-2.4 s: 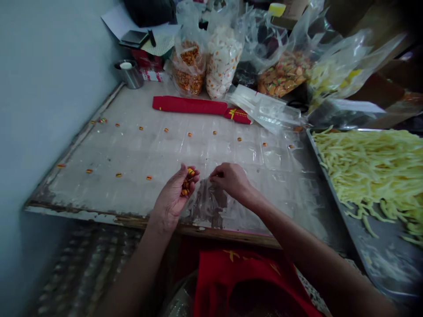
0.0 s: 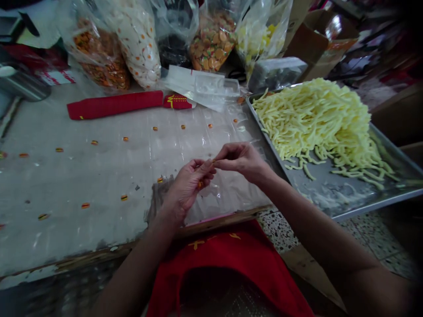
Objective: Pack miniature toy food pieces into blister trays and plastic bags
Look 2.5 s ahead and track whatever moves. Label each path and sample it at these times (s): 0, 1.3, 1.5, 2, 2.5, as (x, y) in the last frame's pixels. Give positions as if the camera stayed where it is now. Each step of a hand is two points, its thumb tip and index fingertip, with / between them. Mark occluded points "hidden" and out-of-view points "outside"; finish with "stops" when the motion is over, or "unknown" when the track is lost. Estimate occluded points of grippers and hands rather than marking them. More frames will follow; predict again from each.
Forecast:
handful of miniature toy burgers: (201, 181) (237, 165) (246, 162) (253, 165) (223, 149)
miniature toy burger: hidden hidden (248, 159) (257, 162) (295, 149)
left hand: (213, 161)/(208, 166) (243, 152)/(243, 150) (251, 157)/(248, 154) (259, 160)/(254, 161) (229, 149)/(227, 151)
right hand: (214, 164)/(216, 164) (242, 158)/(239, 154) (252, 161)/(248, 156) (257, 164)/(254, 158) (289, 155)/(288, 151)

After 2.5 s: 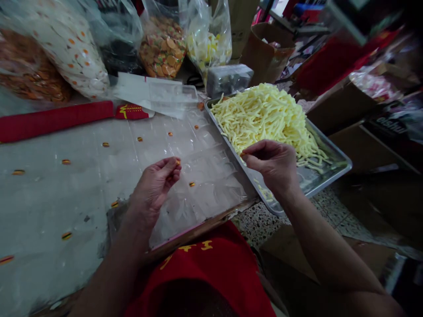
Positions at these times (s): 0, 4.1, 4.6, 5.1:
handful of toy fried eggs: hidden hidden (150, 148) (156, 137)
miniature toy burger: (243, 155) (221, 176) stops
right hand: (238, 161)/(238, 157) (225, 160)/(218, 154) (169, 128)/(166, 134) (184, 150)/(175, 151)

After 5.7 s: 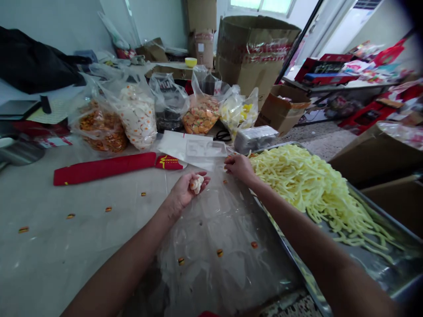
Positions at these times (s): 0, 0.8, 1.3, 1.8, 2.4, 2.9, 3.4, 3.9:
handful of toy fried eggs: (198, 183) (192, 197) (169, 195) (166, 194) (145, 196) (121, 205) (109, 211) (70, 236)
toy fried egg: hidden (200, 188) (202, 175) hidden hidden hidden (200, 178) (200, 178)
toy fried egg: hidden hidden hidden hidden hidden hidden (117, 203) (110, 196)
left hand: (202, 177)/(206, 173) (198, 189)/(196, 183) (178, 189)/(174, 188) (176, 183)/(176, 182) (151, 188)/(153, 188) (130, 198)/(131, 194) (118, 202)/(118, 202) (69, 233)/(66, 219)
right hand: (225, 167)/(224, 166) (203, 186)/(206, 188) (200, 173)/(201, 174) (183, 180)/(180, 176) (168, 177)/(174, 175) (140, 183)/(146, 180) (119, 202)/(124, 202) (115, 190)/(112, 197)

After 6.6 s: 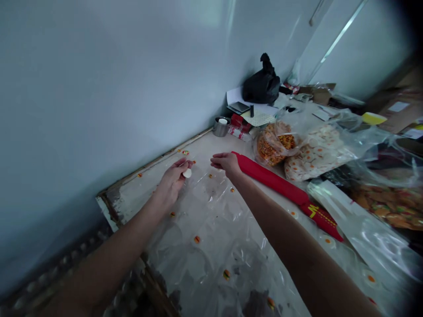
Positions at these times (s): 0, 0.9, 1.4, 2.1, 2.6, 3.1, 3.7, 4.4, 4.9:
left hand: (189, 165)/(187, 160) (177, 151)/(175, 147) (184, 158)/(183, 156) unknown
right hand: (210, 161)/(213, 158) (194, 155)/(193, 155) (201, 146)/(196, 145) outside outside outside unknown

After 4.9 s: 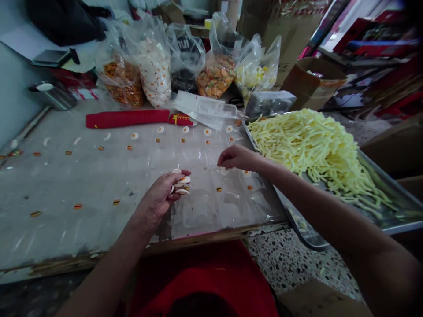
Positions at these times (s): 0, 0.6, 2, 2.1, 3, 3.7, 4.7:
handful of toy fried eggs: (181, 182) (181, 179) (147, 178) (146, 177) (117, 190) (116, 204) (80, 211)
toy fried egg: (224, 170) hidden (216, 174) (216, 174) (216, 174) (216, 174) hidden
left hand: (187, 174)/(190, 174) (190, 177)/(188, 172) (152, 171)/(150, 170) (151, 171)/(149, 170) (115, 182)/(119, 179) (114, 187)/(123, 197) (78, 205)/(85, 197)
right hand: (224, 163)/(221, 164) (228, 167)/(224, 167) (187, 167)/(189, 166) (179, 167)/(183, 165) (134, 174)/(140, 174) (119, 189)/(131, 187) (80, 204)/(91, 205)

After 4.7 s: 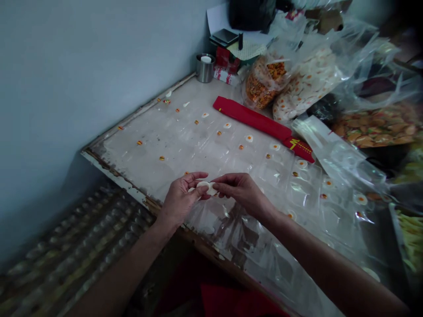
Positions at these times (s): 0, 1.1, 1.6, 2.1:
handful of toy fried eggs: (204, 188) (187, 171) (148, 171) hidden
toy fried egg: (211, 188) (196, 162) (196, 162) hidden
toy fried egg: hidden (187, 170) (176, 148) (164, 144)
toy fried egg: hidden hidden (148, 171) (150, 161)
left hand: (212, 185)/(207, 175) (187, 168)/(183, 168) (151, 168)/(147, 150) (150, 161)/(141, 156)
right hand: (213, 186)/(210, 186) (202, 161)/(201, 158) (178, 146)/(178, 143) (151, 157)/(158, 160)

